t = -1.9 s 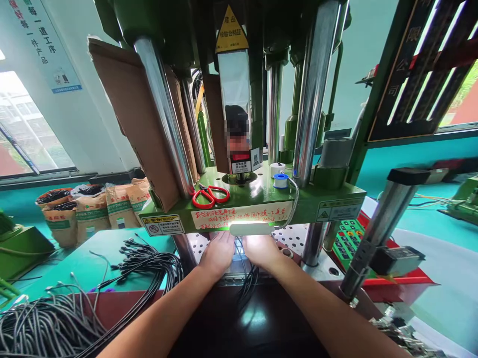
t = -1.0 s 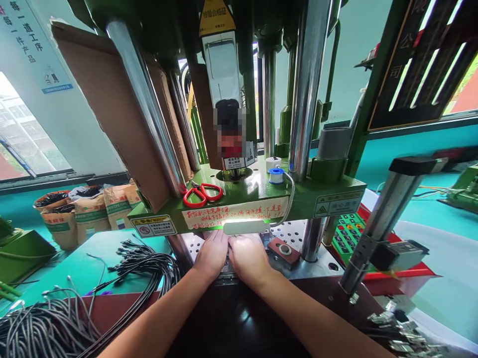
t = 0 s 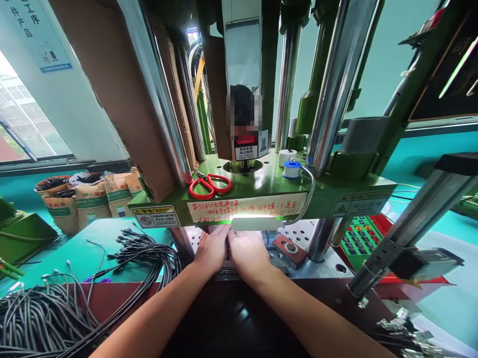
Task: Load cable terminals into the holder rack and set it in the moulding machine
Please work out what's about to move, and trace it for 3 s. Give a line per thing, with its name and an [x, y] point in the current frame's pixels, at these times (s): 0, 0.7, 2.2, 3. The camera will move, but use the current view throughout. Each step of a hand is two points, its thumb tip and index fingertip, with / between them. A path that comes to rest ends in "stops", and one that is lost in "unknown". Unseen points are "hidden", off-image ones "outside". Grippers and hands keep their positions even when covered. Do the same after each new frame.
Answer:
small bunch of black cables fitted in a rack: hidden [245, 277] [250, 268] [247, 266]
left hand: [226, 238]/[234, 229] [231, 245]/[238, 234] [235, 239]/[242, 229] [234, 244]/[242, 225]
right hand: [225, 241]/[230, 237] [247, 230]/[242, 229] [262, 232]/[259, 232] [254, 230]/[254, 228]

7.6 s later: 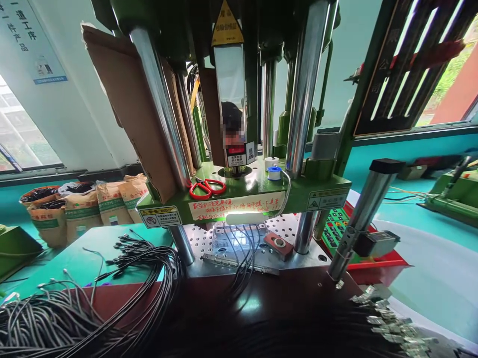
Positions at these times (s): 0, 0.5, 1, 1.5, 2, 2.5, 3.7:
large bundle of black cables with metal terminals: [291, 335] [291, 335] [291, 335] [224, 354] [223, 356] outside [222, 353]

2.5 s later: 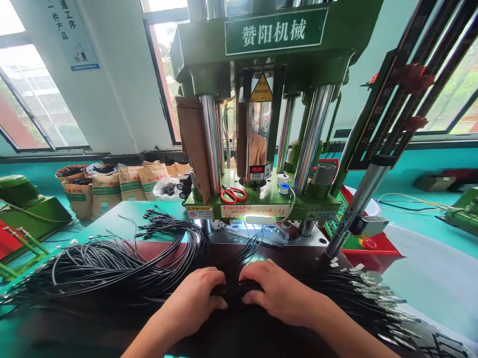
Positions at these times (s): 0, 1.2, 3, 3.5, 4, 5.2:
metal terminal holder rack: [254, 241] [254, 241] [254, 241] [253, 239] [304, 257] [282, 287]
large bundle of black cables with metal terminals: [233, 292] [234, 288] [253, 284] stops
handful of black cables with metal terminals: hidden hidden hidden hidden [281, 304] [268, 311]
left hand: [221, 304]/[224, 297] [223, 294]/[225, 294] unknown
right hand: [246, 295]/[244, 291] [246, 293]/[243, 287] [342, 349]/[328, 341] [266, 245]/[266, 243] [323, 274]/[303, 260] [296, 288]/[281, 281]

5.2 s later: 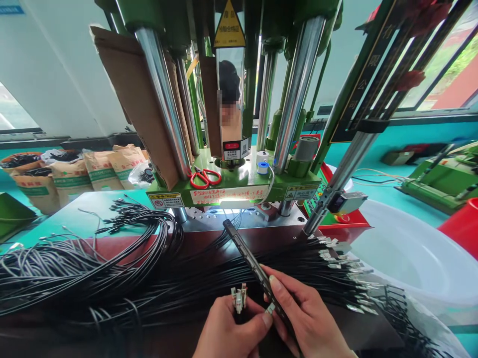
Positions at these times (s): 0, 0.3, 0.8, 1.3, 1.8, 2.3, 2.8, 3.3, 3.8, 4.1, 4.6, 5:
metal terminal holder rack: [258, 273] [256, 276] [266, 277] [264, 276] [260, 282] [269, 281] [264, 287] [263, 289] [271, 288] [269, 287] [267, 292] [266, 293]
handful of black cables with metal terminals: [240, 303] [241, 301] [237, 295] [241, 300] [238, 301] [244, 300] [252, 305] [251, 306] [238, 302] [240, 299] [248, 300] [248, 300]
left hand: [275, 308]/[264, 321] [276, 306]/[264, 323] [264, 295]/[260, 301] [272, 298]/[261, 312] [268, 300]/[259, 310] [260, 289]/[262, 310] [274, 301]/[262, 344] [271, 305]/[255, 347] [251, 284]/[252, 309] [246, 299]/[245, 286] [256, 294]/[248, 304] [255, 296]/[247, 306]
right hand: [270, 278]/[257, 268] [267, 283]/[254, 271] [279, 281]/[263, 270] [277, 283]/[262, 272] [277, 288]/[261, 275] [281, 287]/[265, 277] [279, 297]/[262, 283] [278, 298]/[261, 284] [283, 294]/[265, 283] [282, 292]/[264, 282] [280, 294]/[261, 284] [279, 298]/[260, 288]

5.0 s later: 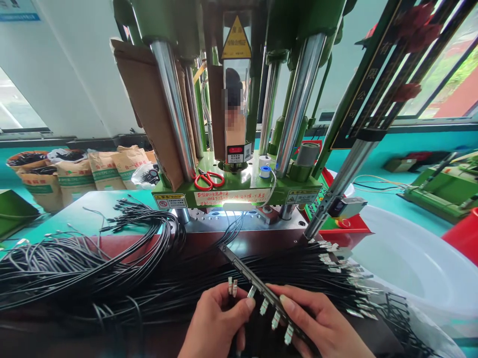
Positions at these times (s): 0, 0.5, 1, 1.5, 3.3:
metal terminal holder rack: [267, 292] [267, 296] [273, 298] [271, 298] [273, 306]
handful of black cables with metal terminals: [249, 300] [248, 303] [254, 308] [253, 308] [257, 316]
left hand: [256, 296]/[248, 307] [252, 296]/[247, 297] [252, 290]/[245, 305] [251, 288]/[244, 308] [245, 287]/[239, 307]
right hand: [279, 298]/[260, 289] [281, 300]/[262, 290] [287, 302]/[268, 293] [287, 304]/[266, 295] [289, 315]/[267, 307]

